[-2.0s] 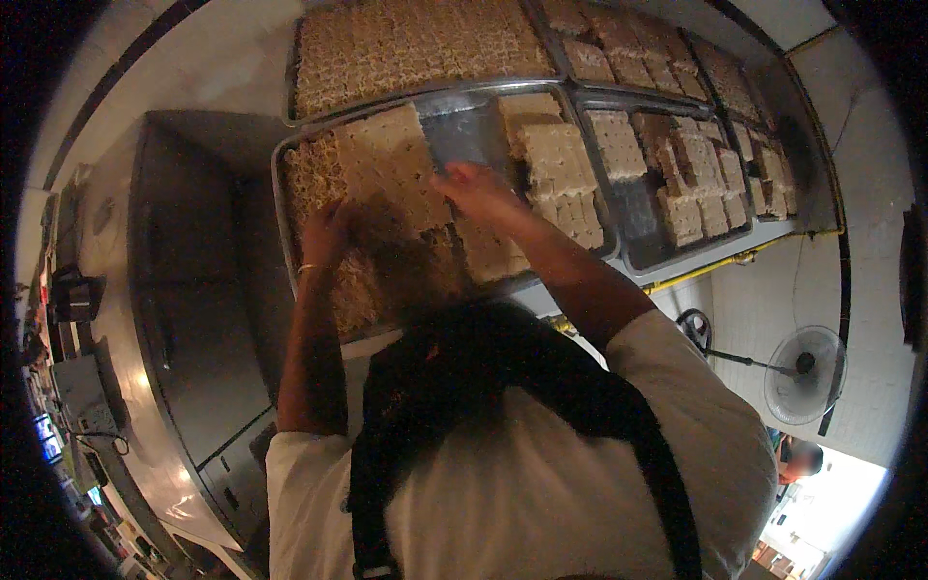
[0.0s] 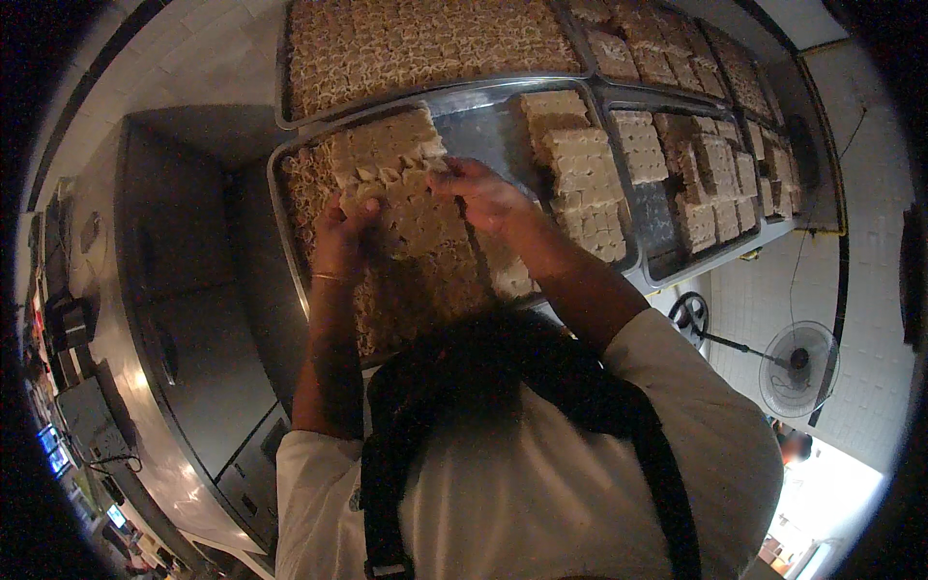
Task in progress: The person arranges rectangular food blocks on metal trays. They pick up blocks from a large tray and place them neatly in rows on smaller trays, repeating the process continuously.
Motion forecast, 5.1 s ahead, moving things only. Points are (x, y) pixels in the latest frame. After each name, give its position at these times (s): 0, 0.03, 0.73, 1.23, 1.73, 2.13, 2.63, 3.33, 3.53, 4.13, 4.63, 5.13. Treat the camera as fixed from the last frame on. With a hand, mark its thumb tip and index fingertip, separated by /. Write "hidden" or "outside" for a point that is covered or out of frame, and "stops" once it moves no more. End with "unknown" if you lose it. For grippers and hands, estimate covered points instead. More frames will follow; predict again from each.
tan perforated food block: (410, 217) (411, 218) (414, 213) (414, 215) (418, 231) (490, 140) (479, 116) stops
tan perforated food block: (384, 141) (384, 141) (384, 141) (384, 141) (384, 141) (384, 141) (385, 153) (456, 184) (499, 175) (507, 174) stops
tan perforated food slab: (435, 287) (435, 287) (435, 287) (435, 287) (435, 287) (435, 287) (435, 287) (435, 287) (435, 287) (435, 287) (435, 287) (415, 220)
left hand: (374, 203)/(366, 185) (374, 203)/(365, 185) (363, 170)/(371, 169) (374, 175)/(372, 169) (391, 245)/(369, 208) (475, 104)/(476, 90) (338, 142)/(327, 133) (421, 132)/(414, 120) (493, 124)/(480, 108) (320, 243)/(310, 215) (338, 266)/(327, 239) (332, 270)/(323, 241)
right hand: (429, 177)/(420, 169) (430, 175)/(420, 168) (408, 166)/(401, 173) (396, 181)/(402, 173) (443, 222)/(451, 165) (498, 159)/(514, 139) (480, 183)/(499, 154) (477, 176)/(494, 164) (491, 201)/(514, 188) (510, 271)/(517, 251) (460, 308)/(479, 268) (442, 288)/(478, 243)

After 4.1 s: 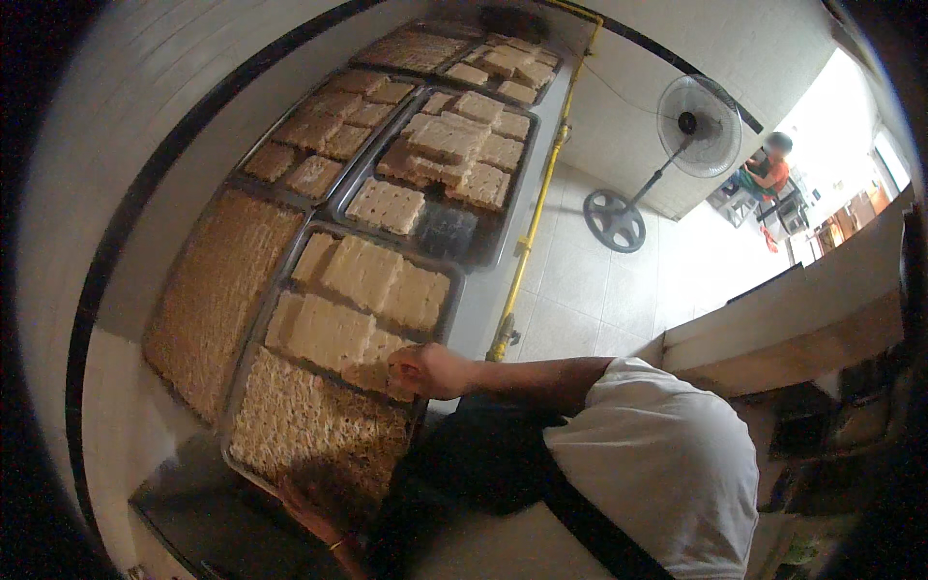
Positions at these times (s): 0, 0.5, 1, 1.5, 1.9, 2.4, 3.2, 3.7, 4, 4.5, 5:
tan perforated food slab: (331, 406) (331, 406) (329, 406) (329, 407) (332, 400) (323, 405) (305, 444) (294, 447) (287, 445) (269, 446) (259, 453)
tan perforated food block: hidden hidden hidden hidden hidden hidden (376, 473) (360, 477) (356, 474) (353, 477) (347, 481)
left hand: (302, 479)/(283, 469) (324, 482)/(299, 473) (321, 487)/(296, 477) (302, 470)/(274, 457) (307, 434)/(260, 407) (314, 438)/(263, 402) (347, 535)/(329, 526) (311, 492)/(300, 483) (308, 481)/(312, 474) stops
right hand: (399, 383)/(391, 366) (399, 435)/(382, 402) (384, 434)/(372, 387) (371, 426)/(359, 414) (332, 376)/(297, 401) (272, 382)/(257, 385) (345, 424)/(348, 406) (325, 434)/(337, 435) (315, 446)/(324, 447) (319, 457)/(317, 455) (313, 457)/(309, 455)

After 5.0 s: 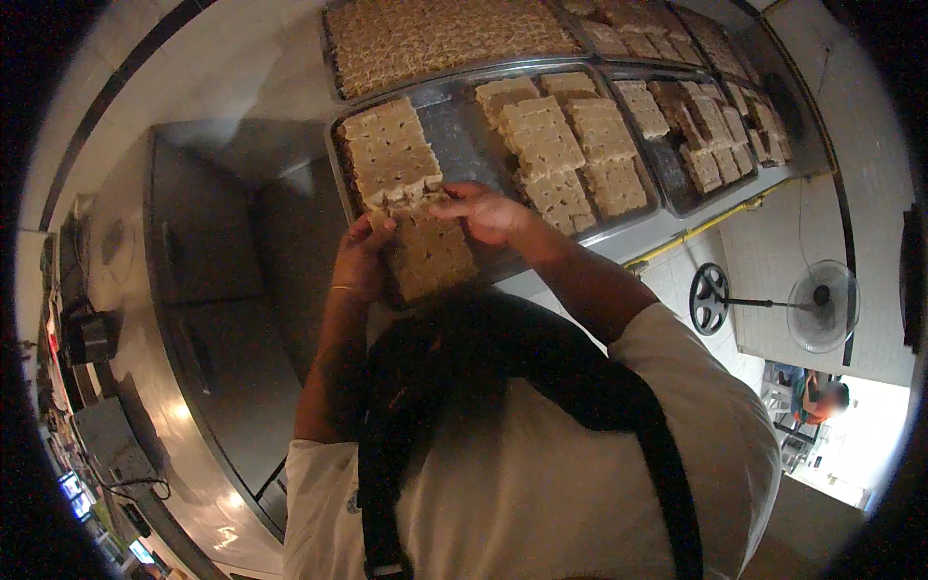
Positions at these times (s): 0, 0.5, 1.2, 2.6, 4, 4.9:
tan perforated food block: (428, 249) (427, 250) (431, 243) (493, 223) stops
narrow tan food strips: hidden hidden hidden (403, 199) (391, 177) (376, 180)
left hand: (392, 224)/(397, 212) (381, 213)/(394, 199) (431, 259)/(417, 226) (385, 190)/(389, 186) (379, 193)/(376, 169) (355, 181)/(357, 166)
right hand: (431, 199)/(417, 198) (425, 193)/(414, 202) (461, 227)/(456, 212) (416, 173)/(406, 176) (418, 165)/(403, 155) (377, 182)/(372, 178)

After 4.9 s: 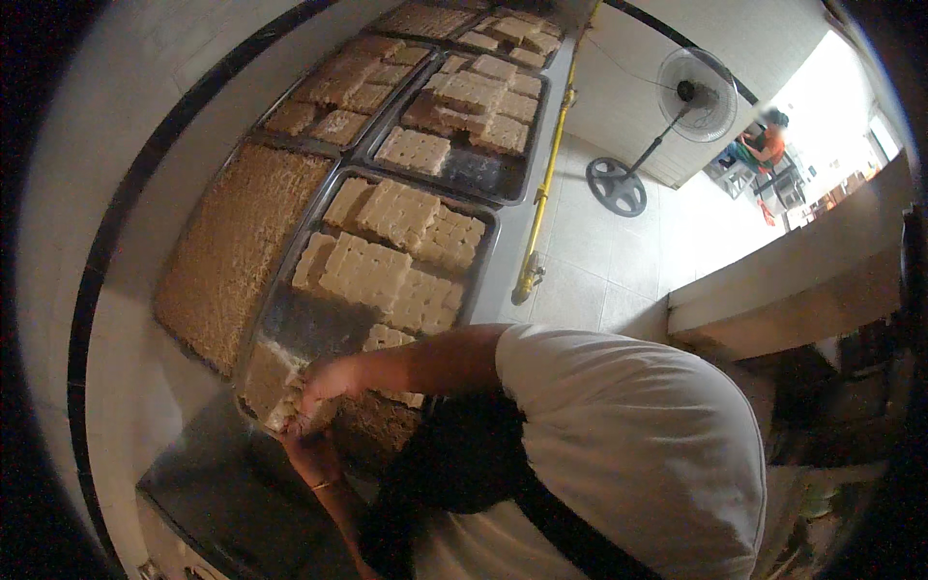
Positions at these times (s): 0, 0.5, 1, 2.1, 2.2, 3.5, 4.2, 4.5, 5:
narrow tan food strips: (304, 409) (339, 427) (384, 310) (655, 220) (651, 218) (555, 152) (535, 124) (532, 106) (527, 86)
left hand: (294, 422)/(285, 408) (317, 431)/(317, 415) (386, 311)/(372, 292) (659, 205)/(656, 196) (654, 195)/(651, 195) (532, 137)/(530, 139) (503, 116)/(527, 117) (522, 102)/(506, 106) (519, 116)/(496, 114)
right hand: (305, 415)/(301, 411) (341, 440)/(337, 411) (415, 300)/(402, 300) (657, 216)/(653, 214) (664, 212)/(654, 209) (566, 128)/(543, 135) (534, 101)/(524, 112) (540, 92)/(527, 103) (531, 80)/(516, 84)

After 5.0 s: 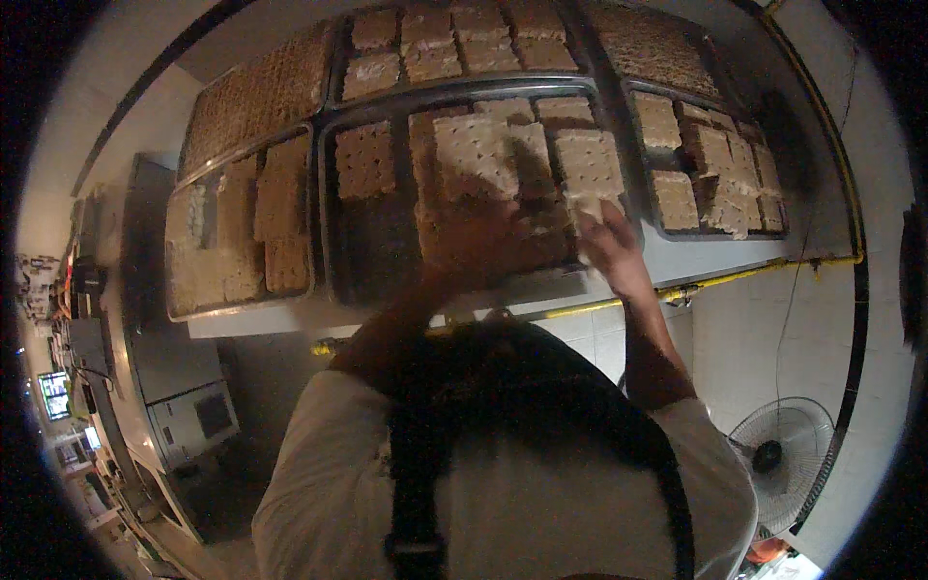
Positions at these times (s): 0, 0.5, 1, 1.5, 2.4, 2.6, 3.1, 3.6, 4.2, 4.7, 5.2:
narrow tan food strips: (580, 225) (373, 271) (383, 259) hidden hidden hidden hidden (368, 240) (381, 231) (378, 261) (378, 263)
small tan food piece: hidden hidden hidden hidden (699, 207) (700, 207) (661, 207) (388, 273) (403, 272) (390, 285) (389, 284)
left hand: (519, 243)/(506, 211) (372, 277)/(372, 251) (370, 253)/(369, 232) (359, 235)/(357, 204) (686, 225)/(674, 212) (689, 208)/(669, 198) (656, 208)/(641, 186) (367, 279)/(363, 265) (373, 232)/(379, 224) (365, 262)/(368, 255) (379, 264)/(377, 245)
right hand: (586, 225)/(576, 208) (373, 282)/(372, 260) (409, 250)/(402, 236) (633, 257)/(652, 234) (717, 241)/(729, 203) (716, 229)/(726, 197) (681, 233)/(685, 206) (416, 286)/(398, 244) (411, 228)/(411, 226) (414, 273)/(403, 246) (415, 281)/(408, 240)

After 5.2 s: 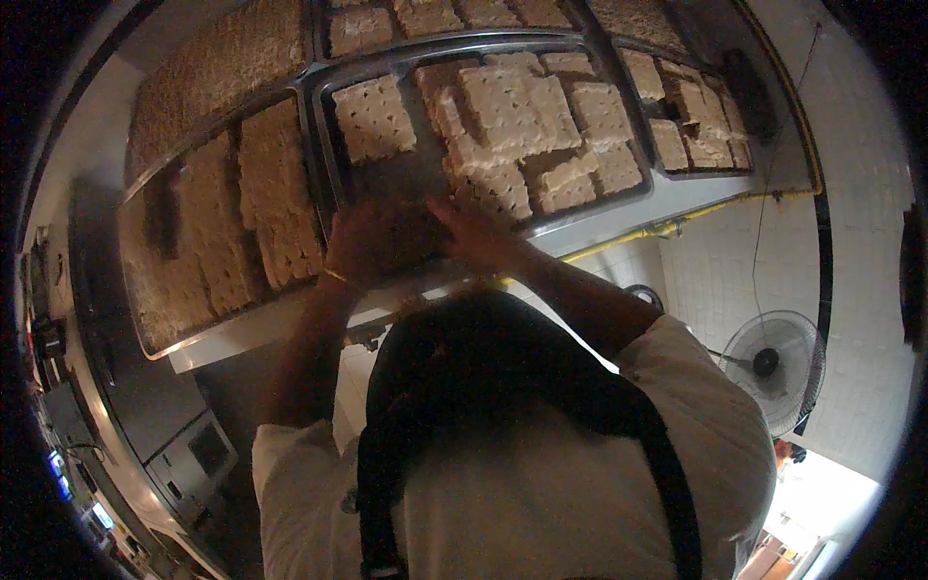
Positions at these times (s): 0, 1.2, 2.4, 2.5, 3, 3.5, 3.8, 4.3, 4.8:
small tan food strip: hidden (698, 137) (376, 182) (379, 189) (390, 194) stops
left hand: (398, 232)/(392, 211) (472, 202)/(463, 185) (368, 242)/(354, 217) (367, 235)/(355, 207) (361, 224)/(357, 187) (376, 255)/(366, 232) (375, 265)/(365, 243) (342, 328)/(319, 319) (254, 404)/(239, 400)
right hand: (442, 243)/(427, 201) (692, 164)/(703, 141) (393, 199)/(370, 158) (393, 200)/(369, 165) (424, 187)/(406, 182) (540, 194)/(532, 176) (602, 189)/(599, 160) (513, 207)/(504, 177) (317, 300)/(301, 263)

